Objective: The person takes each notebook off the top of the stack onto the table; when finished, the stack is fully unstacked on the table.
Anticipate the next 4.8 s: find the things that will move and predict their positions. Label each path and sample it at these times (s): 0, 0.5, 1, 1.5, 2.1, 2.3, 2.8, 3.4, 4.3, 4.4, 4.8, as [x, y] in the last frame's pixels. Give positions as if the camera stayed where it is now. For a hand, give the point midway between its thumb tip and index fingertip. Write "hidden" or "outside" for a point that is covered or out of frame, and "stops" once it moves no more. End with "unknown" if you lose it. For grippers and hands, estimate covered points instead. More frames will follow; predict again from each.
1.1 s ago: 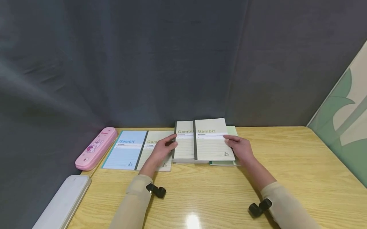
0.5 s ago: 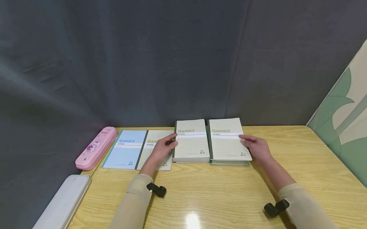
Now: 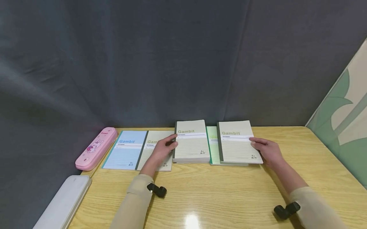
gray-beige Gambit notebook: [238, 141] [247, 144] [251, 146] [256, 145] [259, 144] stops
right hand: [254, 141] [261, 144] [265, 145] [270, 144] [275, 143] [277, 143] [278, 142] [276, 144] [251, 135] [248, 135] [235, 136]

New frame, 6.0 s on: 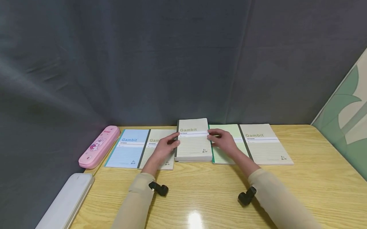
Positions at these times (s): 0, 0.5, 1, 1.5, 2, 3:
cream Gambit notebook: [194, 137] [194, 137] [196, 137] [199, 137] [203, 137] [228, 138]
right hand: [212, 134] [211, 135] [213, 134] [215, 134] [219, 134] [244, 136]

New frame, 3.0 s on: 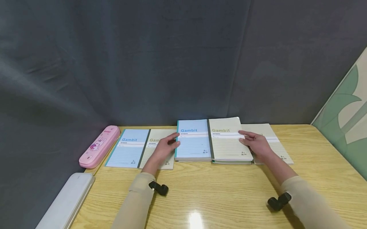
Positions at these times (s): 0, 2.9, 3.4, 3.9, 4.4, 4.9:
cream Gambit notebook: [228, 138] [302, 142] stops
right hand: [244, 135] [320, 139] [320, 139] unknown

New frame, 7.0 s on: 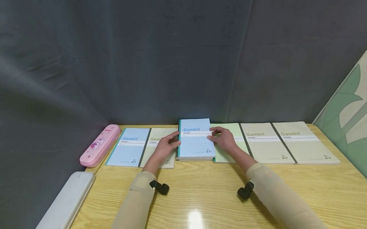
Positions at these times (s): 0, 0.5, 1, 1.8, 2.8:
blue Gambit notebook: [197, 137] [200, 136] [204, 138] [216, 139] [257, 146]
right hand: [213, 134] [217, 133] [218, 134] [230, 137] [271, 145]

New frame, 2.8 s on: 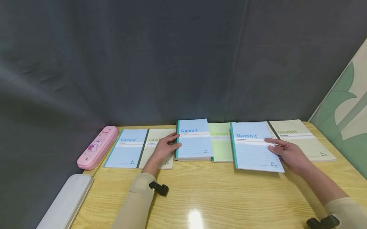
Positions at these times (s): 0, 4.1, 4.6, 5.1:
blue Gambit notebook: [255, 145] [336, 193] stops
right hand: [269, 144] [333, 161] [285, 149] [260, 140]

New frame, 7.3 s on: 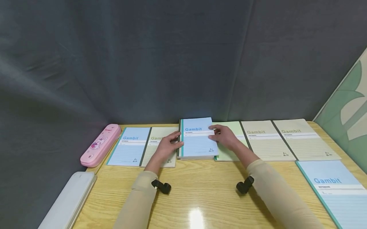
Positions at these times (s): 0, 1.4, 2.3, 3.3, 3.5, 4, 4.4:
blue Gambit notebook: [198, 136] [224, 143] [249, 152] [282, 177] [283, 178] [290, 186] [296, 193]
right hand: [213, 133] [238, 139] [263, 148] [296, 171] [297, 173] [302, 179] [307, 186]

